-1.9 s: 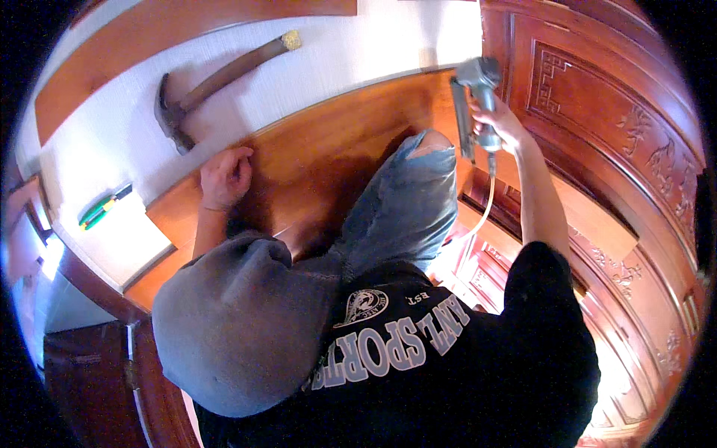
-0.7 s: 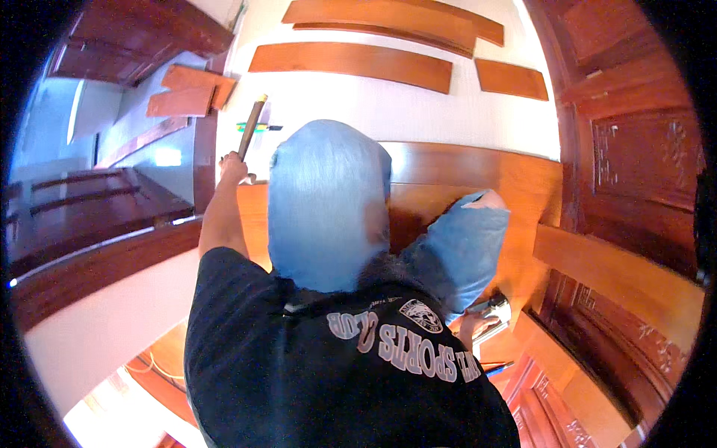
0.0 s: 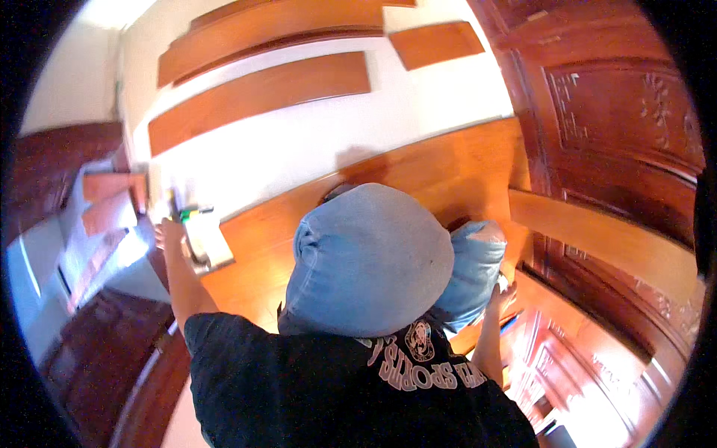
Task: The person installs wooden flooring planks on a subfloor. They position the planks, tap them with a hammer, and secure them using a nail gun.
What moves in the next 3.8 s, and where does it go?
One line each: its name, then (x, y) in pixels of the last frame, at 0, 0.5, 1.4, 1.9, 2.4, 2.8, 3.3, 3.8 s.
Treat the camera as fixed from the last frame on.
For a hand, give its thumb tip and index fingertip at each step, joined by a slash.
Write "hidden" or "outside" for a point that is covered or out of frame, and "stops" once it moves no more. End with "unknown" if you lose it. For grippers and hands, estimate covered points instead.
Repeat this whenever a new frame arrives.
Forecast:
claw hammer with wooden handle: (181, 233) (260, 154) (260, 154) (260, 154) (260, 154) hidden hidden hidden
silver pneumatic nail gun: (503, 291) (494, 278) (494, 278) hidden hidden hidden hidden hidden
long wooden floor plank: (269, 25) (285, 19) (421, 109) (414, 124) stops
medium-length wooden floor plank: (255, 92) (255, 92) (255, 92) (258, 95) (262, 102) (269, 109) (211, 78) (211, 78)
stack of long wooden planks: (274, 45) (274, 45) (274, 45) (274, 45) (260, 24) outside stops
left hand: (159, 228)/(147, 221) (248, 49)/(260, 7) (431, 133)/(433, 93) (339, 81)/(328, 57) (277, 25)/(280, 25) (293, 82)/(287, 48) (363, 71)/(366, 42) (379, 97)/(383, 72)
right hand: (488, 276)/(503, 274) (479, 214)/(488, 203) (480, 219)/(480, 212) (486, 223)/(485, 218) (480, 217)/(481, 215) (475, 223)/(477, 223) (474, 220)/(476, 218) (472, 182)/(485, 169)

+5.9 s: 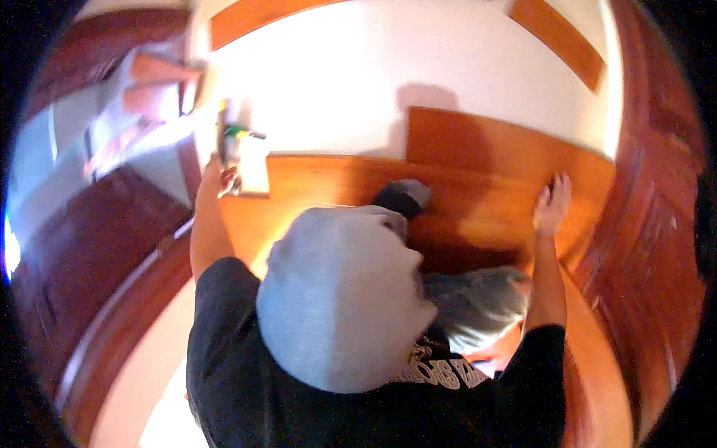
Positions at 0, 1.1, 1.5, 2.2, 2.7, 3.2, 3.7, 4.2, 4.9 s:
claw hammer with wooden handle: (222, 148) (504, 70) (528, 85) (291, 91) (310, 120) (310, 120) (338, 77) (408, 72) (402, 61)
silver pneumatic nail gun: hidden hidden hidden (514, 331) (490, 318) (493, 327) (582, 310) (535, 217) (460, 108)
left hand: (207, 155)/(216, 159) (492, 77)/(477, 65) (503, 89)/(498, 73) (297, 100)/(284, 87) (368, 167)/(379, 141) (355, 154)/(361, 147) (354, 86)/(342, 65) (395, 90)/(401, 72) (413, 148)/(390, 159)
right hand: (544, 183)/(553, 170) (536, 181)/(546, 166) (535, 181)/(546, 166) (536, 180)/(547, 167) (481, 317)/(491, 315) (479, 333)/(498, 334) (544, 340)/(565, 323) (517, 260)/(530, 237) (467, 161)/(468, 142)

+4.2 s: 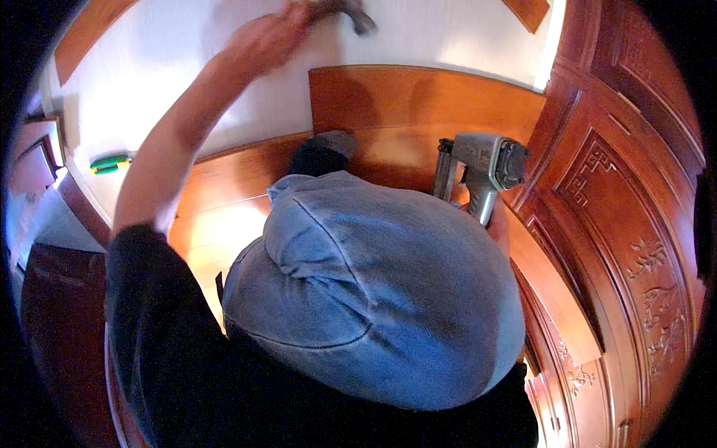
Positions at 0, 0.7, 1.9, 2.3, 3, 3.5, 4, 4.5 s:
claw hammer with wooden handle: (308, 13) outside stops
silver pneumatic nail gun: (479, 174) (379, 57) (497, 69) (536, 79) (566, 100) (575, 103) (573, 144) (481, 277)
left hand: (294, 36)/(299, 15) (323, 97)/(298, 114) (386, 106)/(376, 105) (453, 131)/(436, 124) (449, 127)/(433, 121) (447, 126)/(432, 120) (443, 123)/(430, 118) (380, 143)/(372, 136)
right hand: (460, 211)/(471, 183) (391, 114)/(389, 87) (489, 104)/(476, 88) (529, 109)/(517, 96) (558, 120)/(548, 109) (565, 118)/(557, 105) (556, 160)/(558, 146) (480, 285)/(475, 274)

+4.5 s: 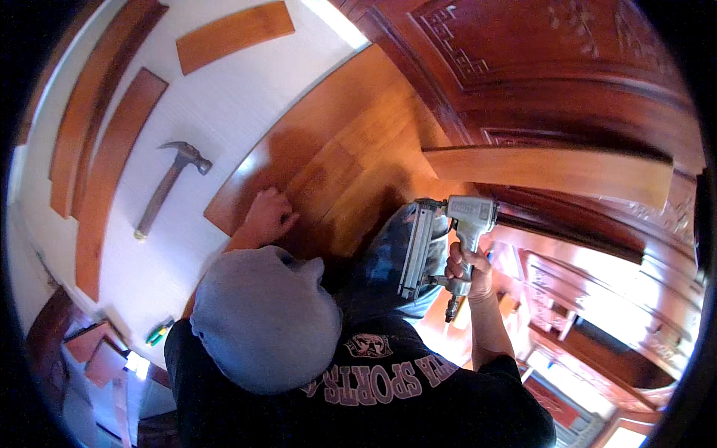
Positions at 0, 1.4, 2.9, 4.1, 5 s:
claw hammer with wooden handle: (166, 185) (166, 185) (166, 185) (173, 172) (262, 34)
silver pneumatic nail gun: (450, 244) (428, 232) stops
short wooden floor plank: (234, 35) (295, 39) (321, 49) (312, 61) (312, 61)
left hand: (296, 214)/(286, 215) (301, 66)/(282, 33) (299, 70)/(277, 48) (193, 123)/(174, 108) (258, 39)/(253, 29)
right hand: (473, 249)/(462, 244) (445, 236)/(434, 230) stops

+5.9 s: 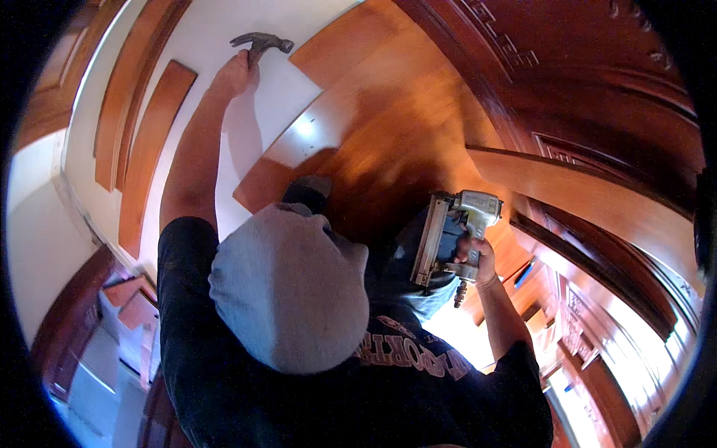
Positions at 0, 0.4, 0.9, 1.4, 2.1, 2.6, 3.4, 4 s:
claw hammer with wooden handle: (249, 67) (233, 87) (236, 104) stops
silver pneumatic nail gun: (457, 235) (428, 226) (283, 9) (267, 27) (290, 6) outside outside outside
left hand: (251, 64)/(242, 57) (264, 79)/(256, 70) (320, 101)/(321, 73) (322, 105)/(326, 74) (322, 103)/(327, 77) (317, 102)/(325, 77) stops
right hand: (474, 240)/(463, 227) (476, 233)/(470, 224) (351, 32)/(356, 25) (298, 31)/(302, 31) (319, 9)/(327, 13) outside outside outside

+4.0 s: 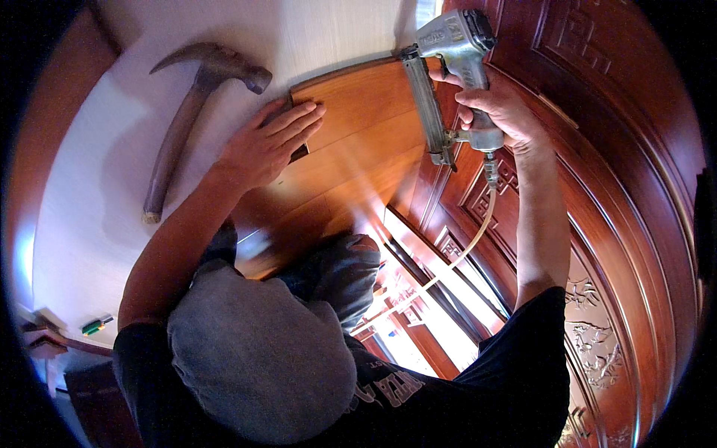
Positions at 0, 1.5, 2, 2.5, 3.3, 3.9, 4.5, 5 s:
silver pneumatic nail gun: (453, 85) (329, 265) (337, 261) (322, 284) stops
left hand: (292, 148)/(318, 119) (168, 225)/(161, 191) (497, 444)/(528, 429) unknown
right hand: (459, 95)/(441, 74) (319, 268)/(338, 268) (325, 261)/(344, 260) (370, 271)/(386, 271) (544, 414)/(552, 410) (319, 307)/(320, 311) (239, 323)/(236, 331) (235, 329)/(235, 337)

